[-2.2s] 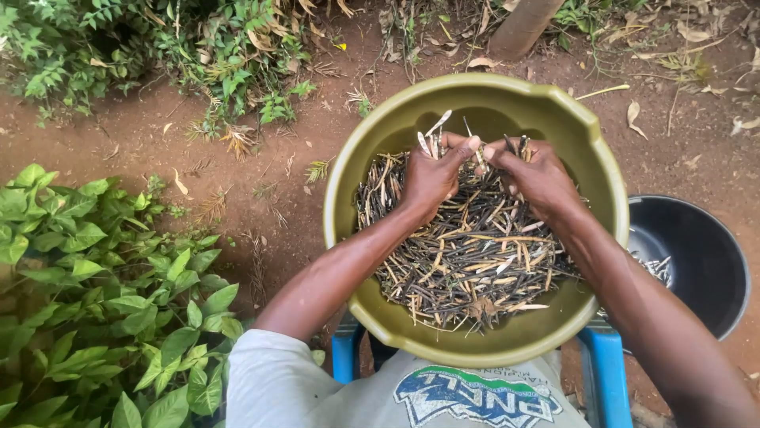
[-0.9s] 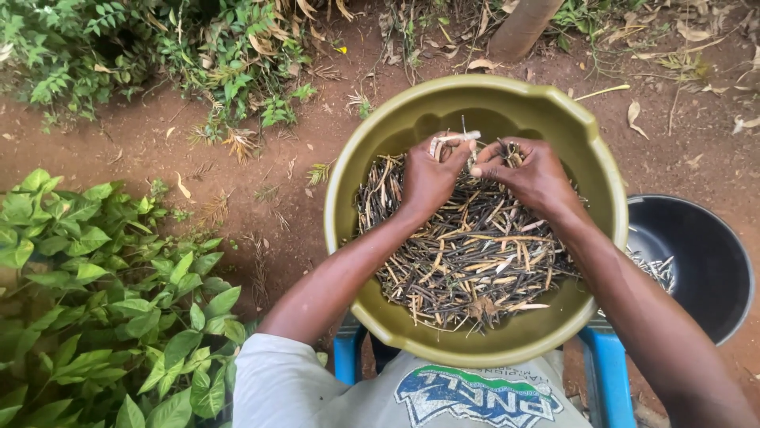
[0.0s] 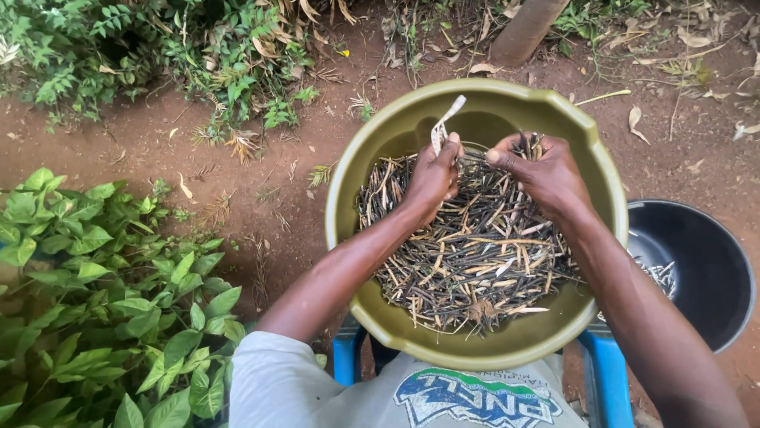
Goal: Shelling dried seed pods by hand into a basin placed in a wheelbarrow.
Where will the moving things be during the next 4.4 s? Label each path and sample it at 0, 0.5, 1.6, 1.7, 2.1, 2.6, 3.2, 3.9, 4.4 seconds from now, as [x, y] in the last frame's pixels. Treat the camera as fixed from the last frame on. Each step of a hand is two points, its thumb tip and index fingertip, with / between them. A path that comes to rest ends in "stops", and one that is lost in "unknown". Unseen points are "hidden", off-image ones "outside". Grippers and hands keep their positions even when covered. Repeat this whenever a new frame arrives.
bunch of pale empty pod husks: [441, 134] [440, 134] [425, 119] [432, 121] [474, 144] [527, 143] [712, 260] hidden hidden
left hand: [451, 136]/[461, 157] [456, 138]/[467, 138] [443, 119]/[456, 128] [454, 123]/[465, 131] [475, 169]/[458, 133] [482, 193]/[475, 159] [478, 252]/[485, 210] [485, 239]/[472, 220] [467, 242]/[471, 223]
right hand: [485, 158]/[501, 154] [509, 133]/[501, 138] [444, 285]/[435, 229] [451, 292]/[434, 221] [461, 162]/[455, 138] [530, 122]/[518, 122] [696, 251]/[693, 253] [629, 213]/[637, 209] [497, 174]/[499, 173]

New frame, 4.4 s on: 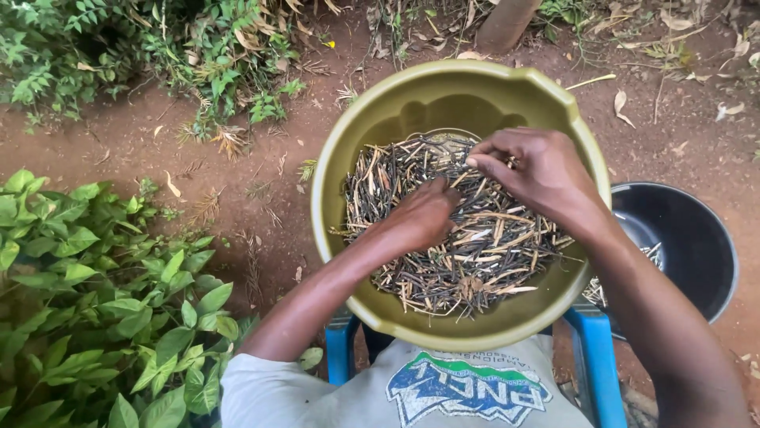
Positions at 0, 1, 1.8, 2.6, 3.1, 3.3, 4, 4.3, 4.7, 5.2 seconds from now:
handful of dark and tan seed pods: hidden [439, 164] [439, 160] [389, 149] [397, 141] [434, 155] [412, 144] [406, 144] [422, 149] [386, 132]
left hand: [448, 230]/[452, 210] [438, 183]/[435, 160] [463, 182]/[450, 150] [403, 124]/[406, 116] [424, 142]/[420, 131] [470, 175]/[457, 139] [430, 135]/[433, 145] [416, 133]/[423, 150] [431, 145]/[434, 148] [400, 127]/[401, 136]
right hand: [472, 159]/[475, 158] [470, 229]/[473, 205] [434, 185]/[437, 131] [449, 229]/[443, 208] [460, 178]/[461, 161] [458, 182]/[458, 176] [435, 194]/[457, 148] [445, 184]/[441, 177] [439, 178]/[449, 169] [435, 220]/[441, 192]

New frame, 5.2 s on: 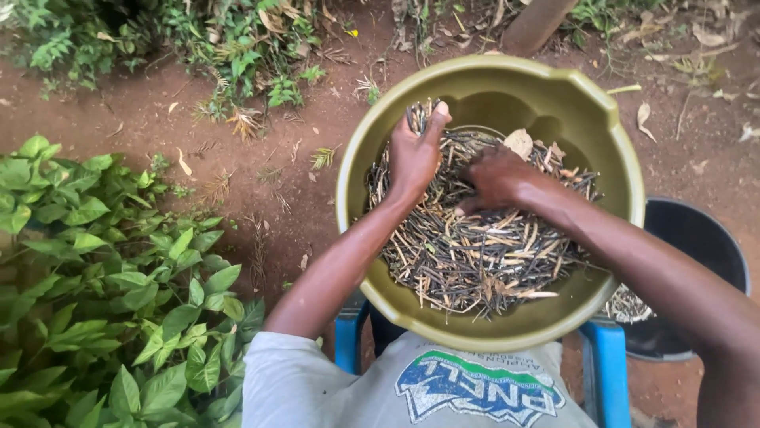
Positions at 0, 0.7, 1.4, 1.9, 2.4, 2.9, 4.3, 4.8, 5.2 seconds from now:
handful of dark and tan seed pods: [423, 120] [429, 124] [471, 148] [456, 142] [455, 142] [431, 136] [451, 130] [445, 126] [440, 125]
left hand: [439, 116]/[437, 125] [455, 119]/[450, 126] [491, 157]/[483, 163] [473, 142]/[470, 152] [478, 137]/[459, 141] [438, 123]/[434, 128] [475, 131]/[466, 134] [462, 125]/[460, 134] [459, 120]/[458, 135]
right hand: [459, 215]/[466, 187] [500, 143]/[494, 138] [500, 135]/[496, 128] [485, 166]/[494, 117] [469, 180]/[482, 118] [468, 182]/[459, 174] [469, 155]/[474, 167] [469, 169]/[470, 180] [469, 184]/[468, 166]

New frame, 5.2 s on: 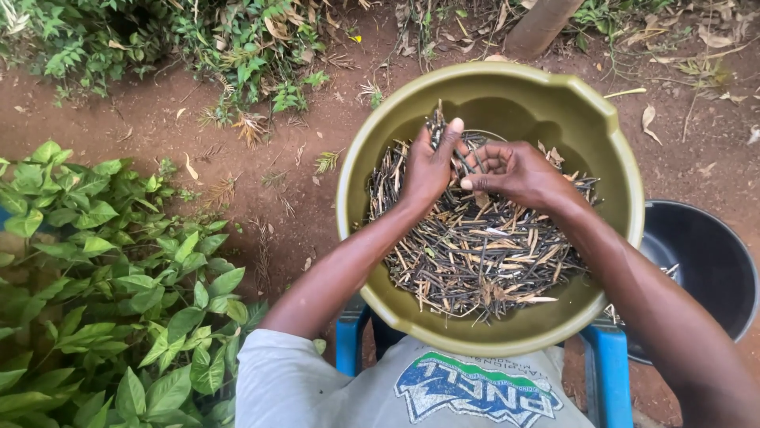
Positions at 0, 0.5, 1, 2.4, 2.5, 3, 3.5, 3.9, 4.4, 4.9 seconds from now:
handful of dark and tan seed pods: [438, 131] [453, 138] [433, 131] [440, 135] [439, 134] [467, 150] [481, 165] [484, 162] [473, 155] [477, 151]
left hand: [456, 126]/[456, 141] [482, 156]/[467, 144] [453, 126]/[448, 121] [464, 135]/[455, 137] [463, 136]/[454, 134] [487, 165]/[479, 162] [496, 185]/[483, 159] [494, 186]/[486, 165] [481, 179]/[479, 170] [484, 176]/[472, 148]
right hand: [467, 189]/[466, 171] [471, 171]/[474, 137] [525, 190]/[515, 187] [498, 236]/[502, 214] [507, 215]/[512, 197] [527, 170]/[530, 150] [502, 177]/[510, 148] [503, 171]/[508, 152] [509, 181]/[509, 148] [508, 167]/[501, 161]

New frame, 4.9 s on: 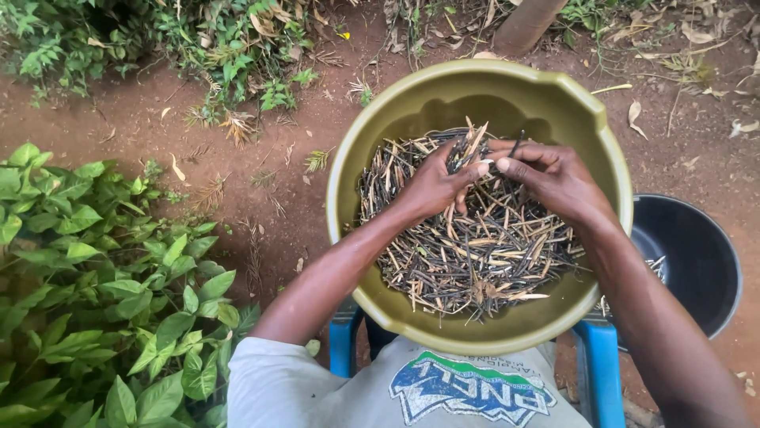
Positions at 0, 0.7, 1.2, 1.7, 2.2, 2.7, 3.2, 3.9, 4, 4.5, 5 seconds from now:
handful of dark and tan seed pods: [467, 152] [449, 146] [447, 147] [449, 148] [451, 150] [454, 151] [469, 162] [469, 159] [468, 157] [451, 146] [452, 148]
left hand: [475, 177]/[462, 149] [475, 162]/[465, 153] [465, 168]/[455, 165] [465, 172]/[458, 168] [469, 171]/[464, 168] [471, 173]/[463, 176] [474, 183]/[474, 181] [474, 180]/[470, 178] [475, 176]/[469, 175] [472, 165]/[463, 163] [469, 165]/[455, 171]
right hand: [499, 168]/[491, 162] [483, 184]/[482, 171] [478, 181]/[480, 168] [482, 170]/[481, 160] [480, 169]/[483, 160] [483, 163]/[488, 151] [494, 161]/[496, 155] [497, 163]/[499, 161] [493, 166]/[495, 159] [484, 177]/[485, 164] [484, 166]/[483, 162]

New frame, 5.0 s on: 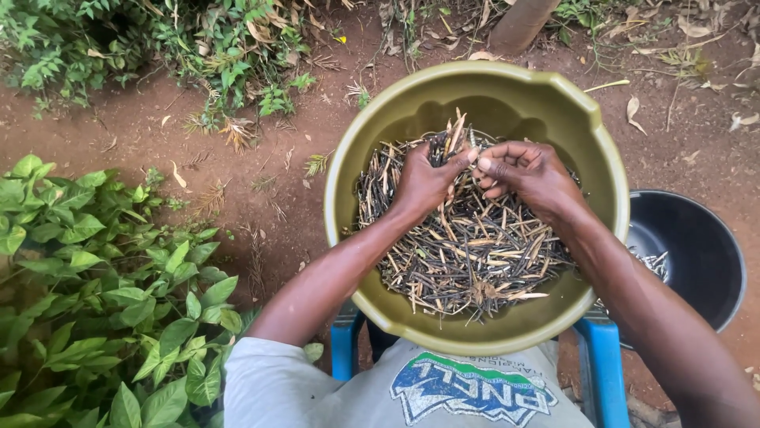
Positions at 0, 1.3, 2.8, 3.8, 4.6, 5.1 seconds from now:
handful of dark and tan seed pods: [448, 146] [448, 148] [467, 155] [451, 150] stops
left hand: [465, 163]/[451, 169] [466, 166]/[456, 168] [484, 175]/[474, 173] [471, 162]/[449, 137] [472, 173]/[465, 170] [467, 159]/[465, 156]
right hand: [480, 164]/[479, 160] [480, 173]/[477, 164] [482, 151]/[484, 140] [475, 167]/[481, 169] [481, 165]/[491, 162] [485, 169]/[489, 163]

